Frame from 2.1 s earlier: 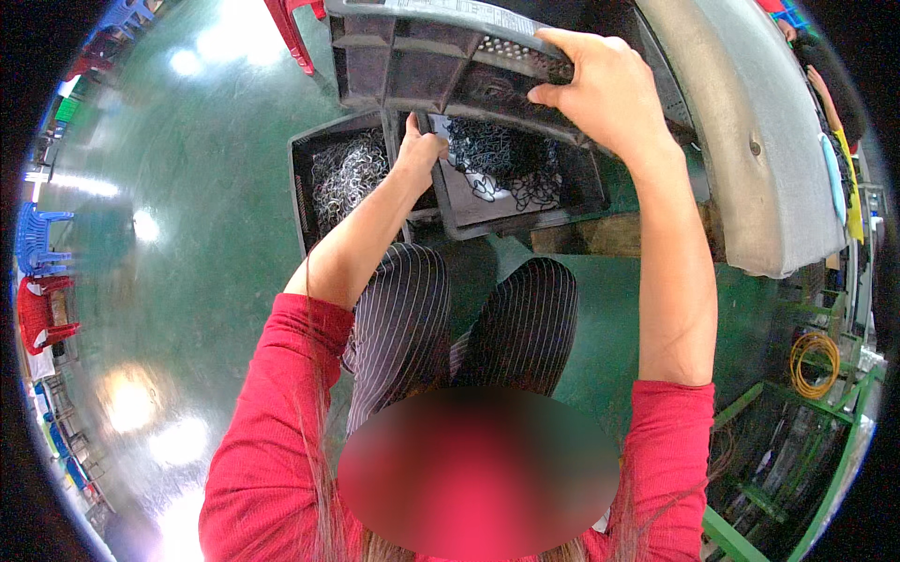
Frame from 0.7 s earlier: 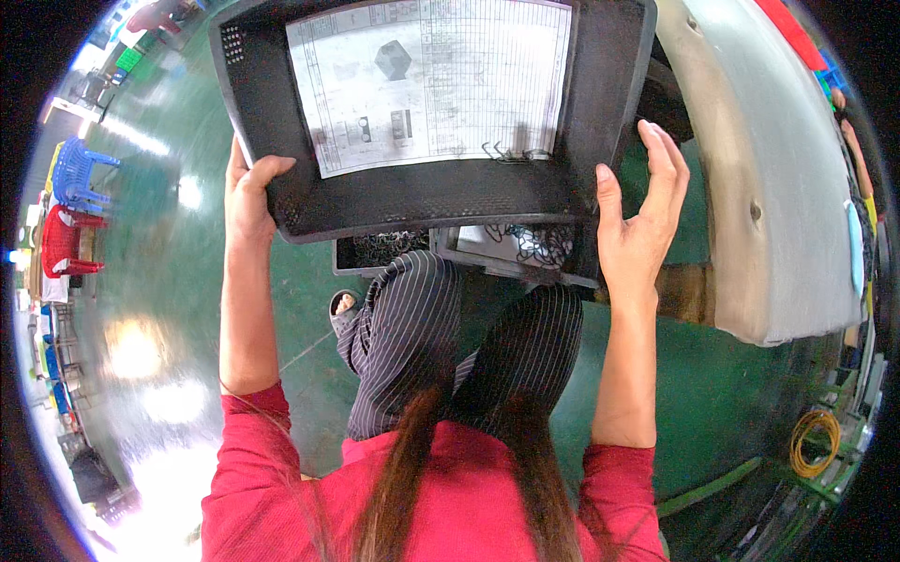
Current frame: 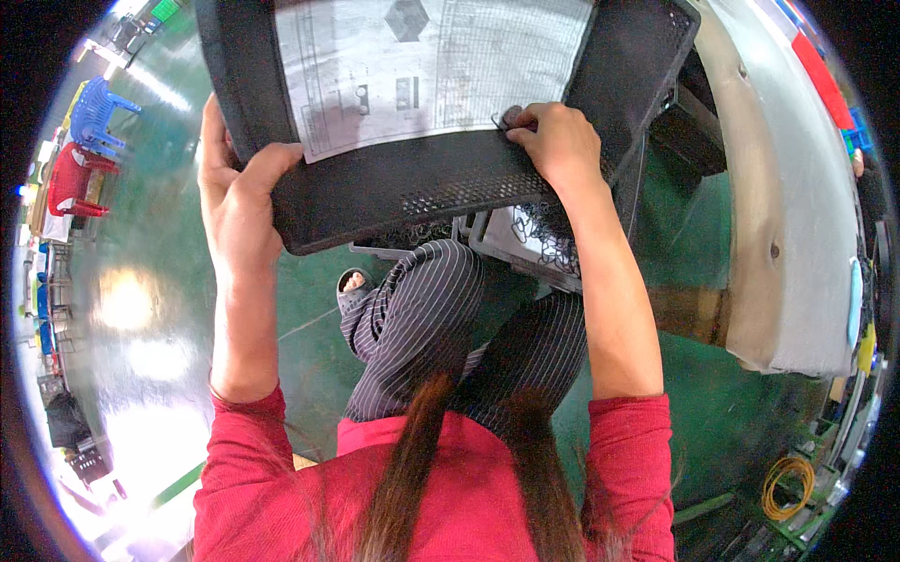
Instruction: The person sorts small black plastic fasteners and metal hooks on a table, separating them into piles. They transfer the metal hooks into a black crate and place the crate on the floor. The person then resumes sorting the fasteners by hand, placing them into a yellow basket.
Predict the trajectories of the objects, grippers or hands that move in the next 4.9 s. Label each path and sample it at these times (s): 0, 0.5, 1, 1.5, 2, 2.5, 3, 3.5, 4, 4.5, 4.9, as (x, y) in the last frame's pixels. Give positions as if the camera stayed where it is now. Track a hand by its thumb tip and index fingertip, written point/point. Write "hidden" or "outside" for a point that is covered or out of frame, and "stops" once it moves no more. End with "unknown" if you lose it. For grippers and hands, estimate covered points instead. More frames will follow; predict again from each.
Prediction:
black plastic crate with paper sheet: (436, 84) (415, 112) (398, 121) (403, 125) (402, 129) (404, 130) (400, 130) (399, 133) (396, 133) (381, 130) (237, 132)
small bunch of metal hooks: (506, 119) (499, 106) (490, 93) (493, 159) (492, 161) (490, 162) (488, 163) (488, 151) (488, 137) (459, 118) hidden
left hand: (288, 146)/(260, 81) (308, 180)/(277, 123) (307, 185)/(277, 140) (312, 178)/(291, 140) (312, 177)/(294, 142) (315, 174)/(299, 143) (314, 177)/(297, 145) (314, 180)/(297, 148) (313, 180)/(295, 147) (303, 182)/(283, 155) (192, 218)/(172, 215)
right hand: (517, 133)/(524, 124) (493, 151)/(504, 145) (509, 78)/(505, 85) (496, 128)/(490, 129) (473, 155)/(479, 146) (485, 162)/(496, 145) (500, 151)/(507, 138) (481, 158)/(489, 148) (501, 137)/(517, 133) (487, 121)/(500, 118) (406, 155)/(409, 144)

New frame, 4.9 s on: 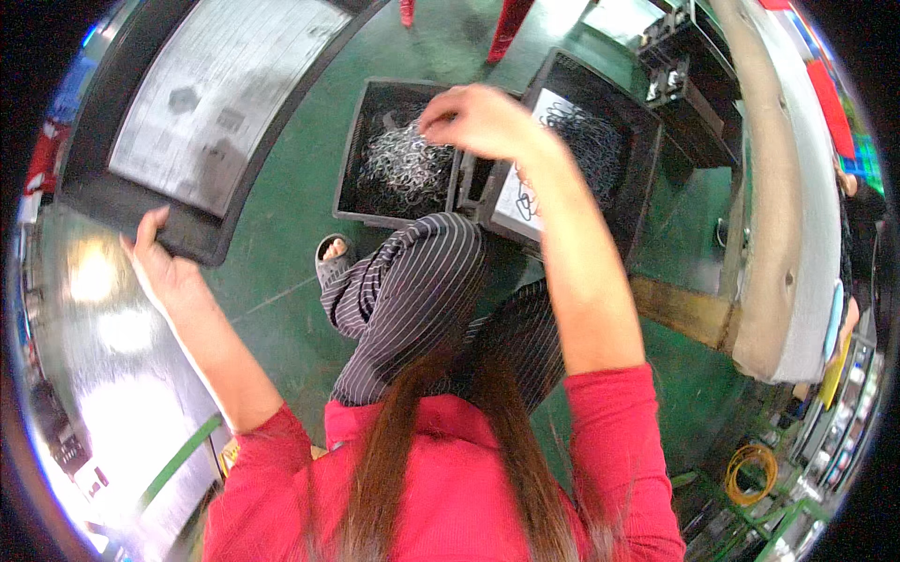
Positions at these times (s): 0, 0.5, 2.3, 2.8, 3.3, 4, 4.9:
black plastic crate with paper sheet: (211, 101) (498, 93) (551, 76) (634, 35) (583, 16) (555, 130) (564, 148)
left hand: (161, 214)/(136, 210) (378, 150)/(351, 132) (416, 125)/(456, 36) (418, 159)/(490, 126) (395, 141)/(446, 83) (417, 174)/(409, 96) (476, 136)/(492, 144)
right hand: (430, 141)/(430, 124) (634, 121)/(629, 107) (706, 87)/(727, 66) (585, 32)/(608, 1) (561, 87)/(550, 42) (502, 285)/(531, 217) (548, 258)/(554, 229)

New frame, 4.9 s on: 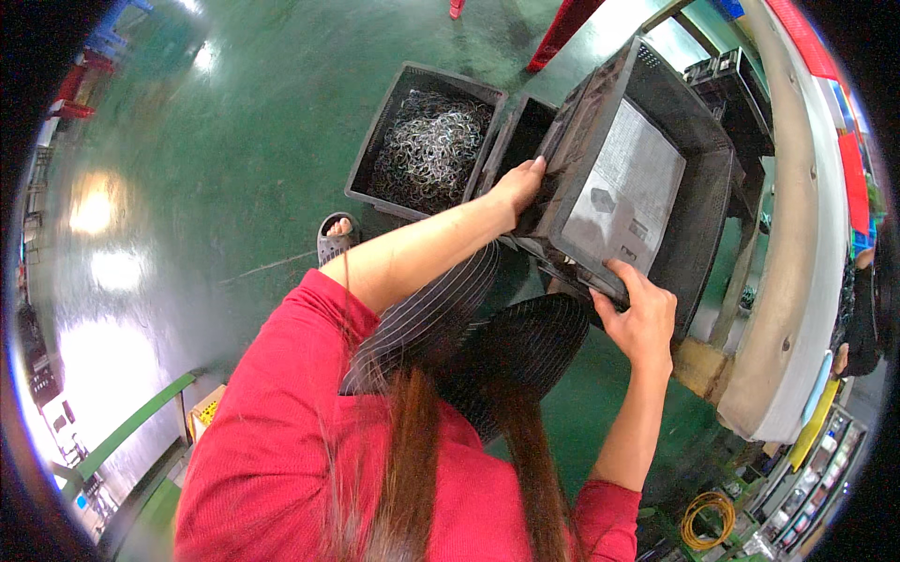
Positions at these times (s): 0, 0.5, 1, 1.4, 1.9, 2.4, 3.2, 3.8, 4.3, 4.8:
black plastic crate with paper sheet: (626, 190) (621, 180) (633, 166) (690, 131) stops
light blue pouch: (817, 385) (817, 385) (817, 385) (817, 385) (817, 385) (817, 385) (808, 324) (817, 395) (838, 380) (838, 380)
handful of black plastic buckles: hidden hidden hidden hidden hidden hidden (813, 327) (835, 297) (837, 244) (847, 256)
handful of black plastic buckles: hidden hidden hidden hidden hidden hidden hidden hidden (832, 322) (815, 241)
left hand: (542, 157)/(550, 168) (510, 180)/(526, 190) (486, 192)/(483, 196) (309, 129)/(313, 138) (350, 74)/(359, 88) (799, 356)/(788, 344) (795, 322)/(785, 294) (820, 341)/(830, 313) (828, 231)/(829, 217) (818, 186)/(813, 188)
right hand: (599, 291)/(612, 265) (587, 304)/(597, 277) (566, 316)/(577, 285) (550, 363)/(586, 303) (582, 534)/(584, 520) (726, 484)/(729, 473) (806, 331)/(808, 325) (813, 393)/(810, 380) (831, 335)/(834, 321) (817, 242)/(819, 240)

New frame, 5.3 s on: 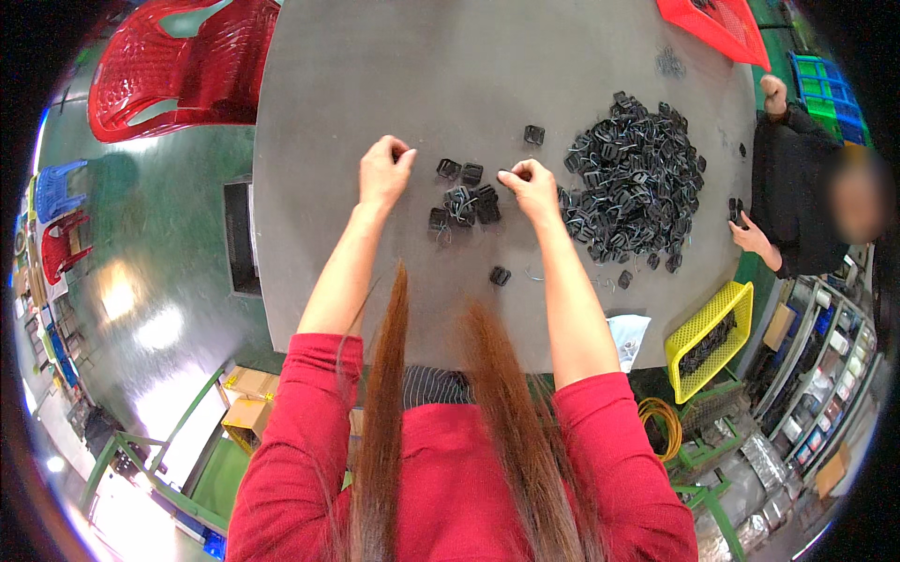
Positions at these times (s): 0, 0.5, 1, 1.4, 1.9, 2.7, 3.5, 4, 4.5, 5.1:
handful of black plastic buckles: (464, 201) (464, 201) (485, 202) (409, 186) (402, 215) (475, 177) (438, 188) (428, 188) (422, 208) (563, 251)
handful of black plastic buckles: (515, 176) (532, 134) (509, 195) (523, 217) (479, 195) (521, 142) (504, 196) (487, 222) (524, 254) (560, 247)
left hand: (414, 153)/(404, 152) (465, 174)/(457, 166) (490, 178)/(473, 169) (416, 172)/(422, 169) (410, 183)/(413, 200) (478, 180)/(464, 165) (440, 189)/(438, 179) (440, 185)/(440, 178) (437, 189)/(438, 191) (571, 229)/(567, 231)
right hand: (501, 176)/(512, 174) (522, 136)/(543, 135) (498, 203)/(508, 189) (515, 223)/(523, 217) (467, 197)/(476, 182) (515, 150)/(538, 137) (498, 201)/(513, 186) (483, 231)/(504, 214) (519, 248)/(521, 242) (581, 223)/(563, 212)

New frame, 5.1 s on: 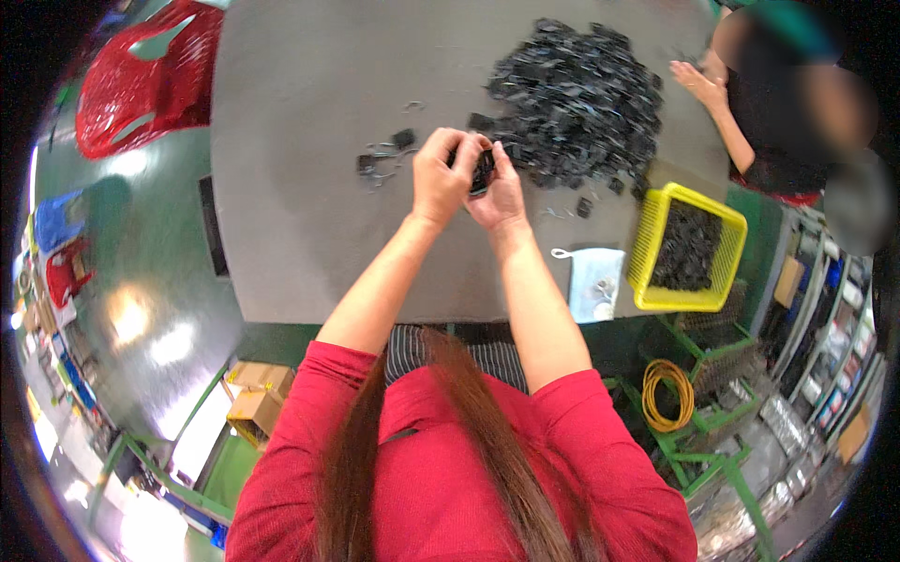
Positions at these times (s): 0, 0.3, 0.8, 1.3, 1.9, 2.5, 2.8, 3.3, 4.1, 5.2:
handful of black plastic buckles: hidden hidden (424, 217) (328, 191) (326, 157) (317, 155) (314, 137) (352, 111) (288, 139) (304, 138)
handful of black plastic buckles: hidden hidden (495, 153) (436, 131) (419, 108) (426, 101) (438, 108) (439, 77) (435, 71) (384, 75)
left hand: (478, 146)/(476, 149) (688, 258)/(693, 233) (437, 218)/(414, 204) (341, 181)/(336, 180) (328, 154)/(327, 158) (317, 145)/(315, 147) (323, 132)/(322, 133) (358, 107)/(343, 101) (294, 119)/(305, 115) (313, 110)/(317, 113)
right hand: (504, 146)/(482, 139) (686, 242)/(679, 213) (504, 164)/(504, 144) (435, 139)/(445, 126) (436, 108)/(440, 105) (420, 105)/(441, 98) (435, 101)/(443, 102) (441, 69)/(439, 70) (426, 55)/(436, 57) (380, 77)/(398, 69)

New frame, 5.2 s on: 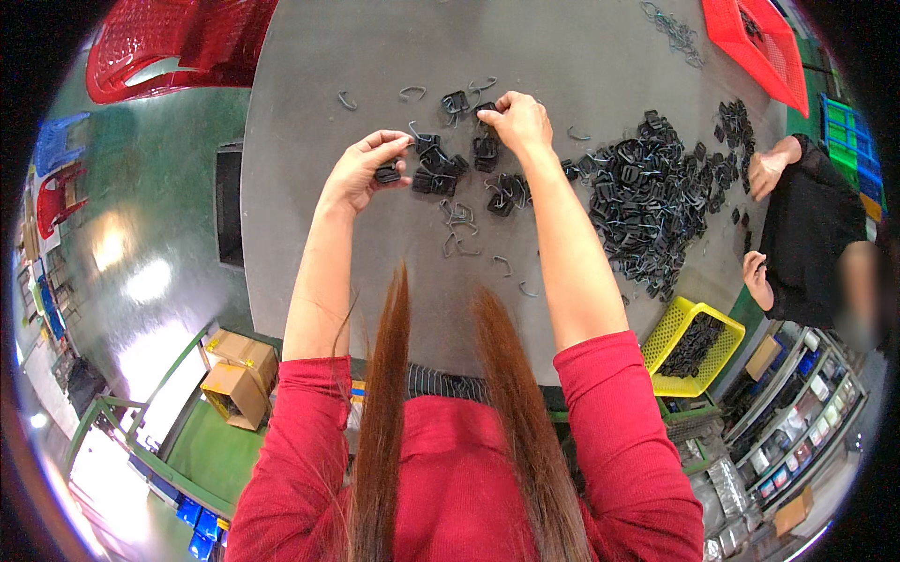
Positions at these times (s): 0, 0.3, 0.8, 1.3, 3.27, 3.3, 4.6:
handful of black plastic buckles: (388, 170) (385, 165) (380, 157) (424, 161) hidden hidden hidden
handful of black plastic buckles: (487, 112) (538, 136) (527, 172) (537, 205) hidden hidden hidden
left hand: (408, 141)/(409, 142) (477, 146)/(456, 136) (385, 124)/(399, 126) (460, 158)/(450, 157) (578, 263)/(570, 246) (554, 252)/(541, 236) (492, 186)/(502, 164)
right hand: (483, 115)/(502, 110) (539, 137)/(546, 147) (505, 156)/(508, 148) (533, 179)/(527, 182) (646, 316)/(654, 311) (628, 305)/(637, 301) (555, 212)/(568, 201)

